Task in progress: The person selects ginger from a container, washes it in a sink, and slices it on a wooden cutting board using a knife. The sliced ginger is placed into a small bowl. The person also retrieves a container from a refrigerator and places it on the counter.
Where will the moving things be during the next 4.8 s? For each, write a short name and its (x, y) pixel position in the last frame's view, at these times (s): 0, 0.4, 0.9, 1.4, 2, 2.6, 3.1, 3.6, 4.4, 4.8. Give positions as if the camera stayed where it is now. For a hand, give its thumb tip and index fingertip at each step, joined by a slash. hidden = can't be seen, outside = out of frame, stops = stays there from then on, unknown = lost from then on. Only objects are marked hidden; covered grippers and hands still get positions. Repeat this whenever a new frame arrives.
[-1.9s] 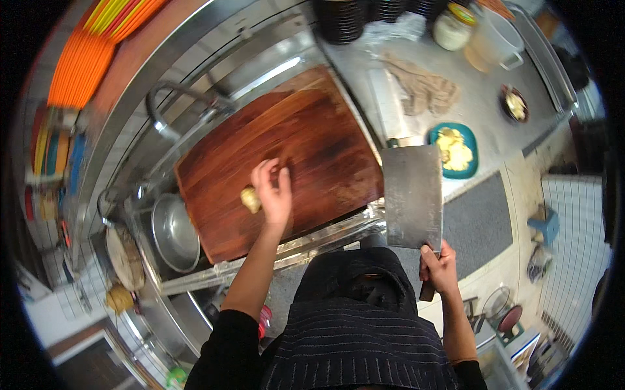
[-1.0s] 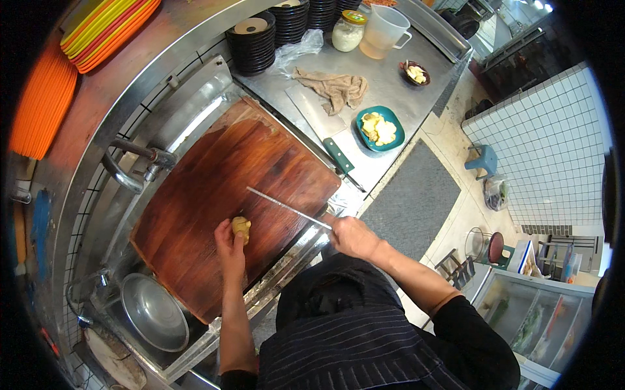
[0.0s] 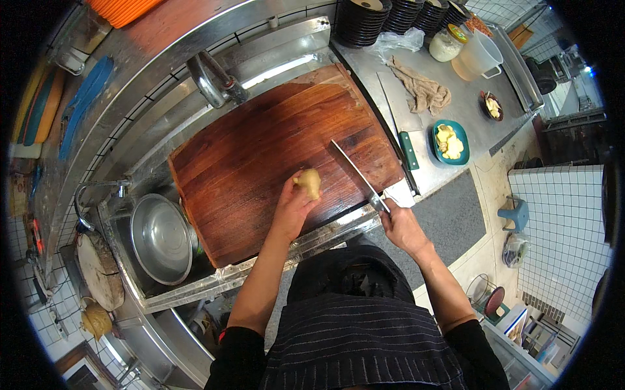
large steel cleaver: (361, 177) (358, 180) (330, 196) (326, 202) (323, 201) (321, 199) (312, 195) (327, 197) (318, 190) (322, 197)
knob of ginger: (309, 182) (305, 185) (301, 189) (296, 189) (297, 191) (298, 192) (300, 202) (301, 197) stops
left hand: (303, 186)/(304, 174) (301, 188)/(291, 180) (300, 196)/(296, 190) (294, 202)/(289, 188) (294, 206)/(289, 190) (295, 205)/(291, 192) (299, 203)/(295, 195) stops
right hand: (384, 213)/(385, 208) (381, 215)/(384, 208) (370, 223)/(364, 209) (377, 229)/(363, 207) (377, 228)/(363, 206) (375, 225)/(361, 202) (361, 218)/(350, 200) (375, 218)/(362, 200) (365, 210)/(359, 200) (371, 216)/(356, 202)

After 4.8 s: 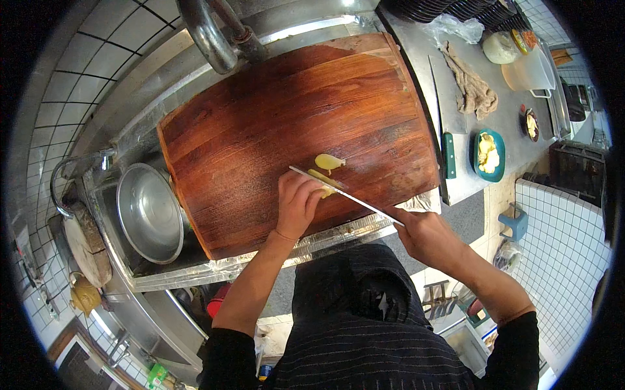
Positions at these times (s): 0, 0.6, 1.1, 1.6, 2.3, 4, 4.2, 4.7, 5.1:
large steel cleaver: (349, 196) (334, 190) (393, 200) (465, 202) (491, 216) (365, 191) (363, 189) (360, 208) (355, 210)
first few ginger slices: (329, 162) (329, 162) (328, 167) (480, 171) (497, 156) hidden hidden hidden hidden
left hand: (321, 191)/(319, 184) (302, 185)/(298, 171) (315, 165)/(316, 155) (461, 186)/(462, 161) (480, 158)/(484, 149) (316, 187)/(305, 171) (321, 184)/(310, 169) (315, 187)/(310, 181) (313, 191)/(309, 180)
right hand: (401, 230)/(388, 210) (395, 225)/(384, 198) (438, 238)/(434, 217) (488, 240)/(490, 222) (500, 251)/(505, 237) (394, 232)/(393, 217) (392, 229)/(391, 215) (395, 242)/(393, 223) (408, 251)/(402, 228)

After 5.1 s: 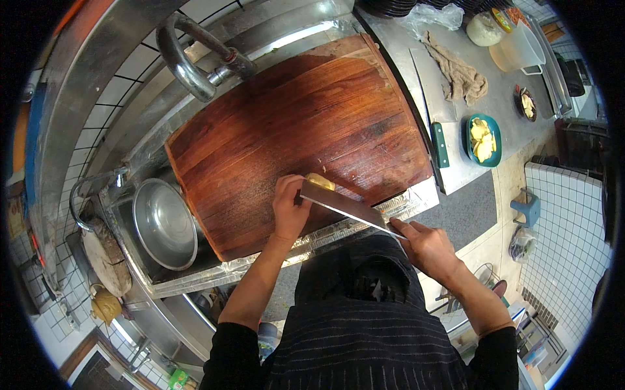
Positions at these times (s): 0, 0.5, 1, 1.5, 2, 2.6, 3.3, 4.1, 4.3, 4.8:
large steel cleaver: (349, 207) (345, 208) (336, 201) (339, 189) (353, 203) (324, 191) (354, 199) (347, 196) (330, 189) (354, 196)
right hand: (403, 242)/(394, 220) (402, 241)/(392, 218) (391, 232)/(381, 209) (384, 216)/(378, 200) (403, 231)/(395, 214) (375, 214)/(367, 199) (399, 224)/(392, 211) (392, 219)/(385, 206) (377, 210)/(375, 200) (399, 222)/(392, 210)

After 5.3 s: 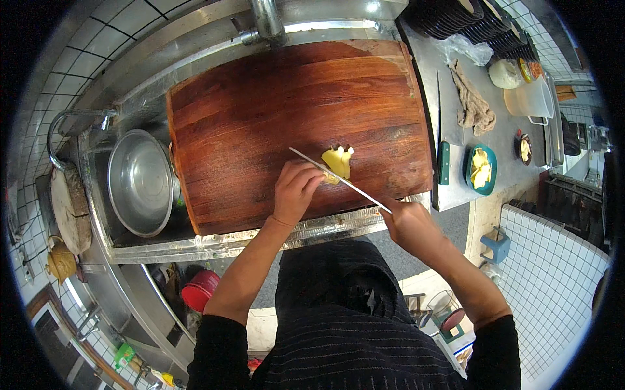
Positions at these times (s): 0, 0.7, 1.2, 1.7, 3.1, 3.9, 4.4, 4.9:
large steel cleaver: (343, 180) (358, 189) (331, 176) (357, 189) (353, 187) (326, 183) (337, 173) (365, 196)
knob of ginger: (330, 175) (330, 173) (328, 174) (329, 170) (329, 169) (330, 171) (330, 168) (355, 174)
left hand: (321, 178)/(318, 173) (320, 176)/(317, 171) (319, 178)/(316, 174) (320, 177)/(318, 173) (320, 180)/(318, 176) (318, 183)/(312, 179) (323, 182)/(314, 169) (316, 156)/(315, 141)
right hand: (383, 212)/(381, 203) (399, 222)/(393, 209) (373, 207)/(375, 200) (397, 221)/(396, 213) (392, 220)/(390, 209) (365, 214)/(367, 206) (377, 216)/(383, 207) (417, 218)/(421, 212)

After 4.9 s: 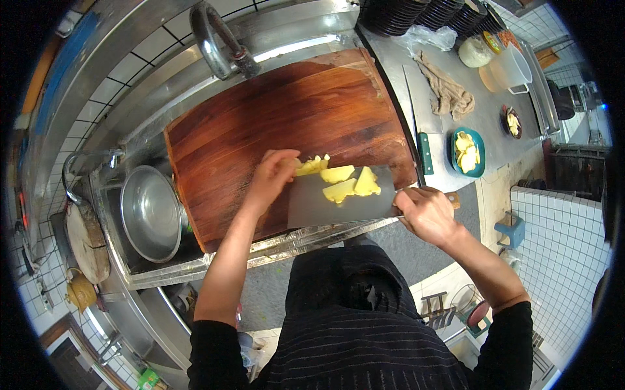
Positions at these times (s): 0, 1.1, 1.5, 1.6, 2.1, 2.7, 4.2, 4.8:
large steel cleaver: (347, 198) (372, 199) (346, 212) (362, 212) (476, 200) (492, 210) (367, 98) (371, 104)
knob of ginger: (337, 179) (326, 173) (330, 179) (345, 177) (472, 157) (470, 151) hidden hidden
left hand: (297, 169)/(296, 156) (332, 186)/(325, 158) (340, 187)/(336, 169) (357, 185)/(355, 168) (473, 168)/(481, 157) (463, 141)/(467, 135) (287, 244)/(284, 241) (295, 248)/(296, 247)
right hand: (401, 211)/(403, 204) (389, 228)/(388, 241) (359, 233)/(361, 248) (371, 235)/(371, 248) (462, 232)/(456, 238) (475, 248)/(471, 255) (377, 134)/(372, 128) (404, 178)/(405, 180)

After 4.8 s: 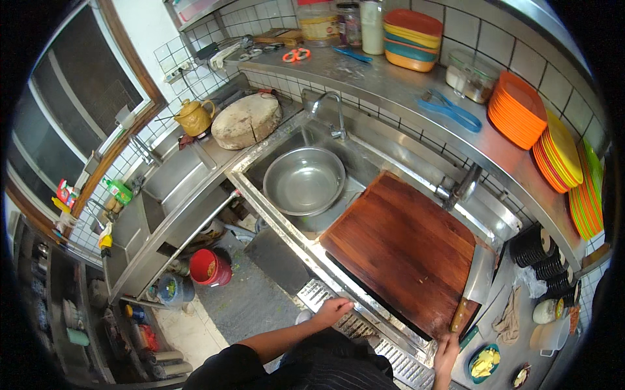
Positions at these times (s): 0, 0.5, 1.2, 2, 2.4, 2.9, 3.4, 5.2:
yellow ceramic pot lid: (189, 108) (189, 108) (189, 108) (189, 108) (191, 110) (190, 108) (172, 104) (168, 141)
dark chopstick: hidden hidden (164, 117) (164, 117) (167, 116) (170, 115) (190, 92) (186, 99)
left hand: (351, 306)/(349, 307) (263, 318)/(267, 311) (215, 270)/(218, 270) (184, 115)/(183, 110) (190, 110)/(191, 107) (188, 106)/(188, 104) (171, 102)/(170, 101) (166, 143)/(167, 139)
right hand: (446, 338)/(444, 340) (343, 364)/(350, 351) (257, 216)/(259, 219) (190, 150)/(186, 148) (170, 129)/(170, 126) (175, 119)/(173, 118) (196, 94)/(198, 94) (191, 97)/(196, 98)

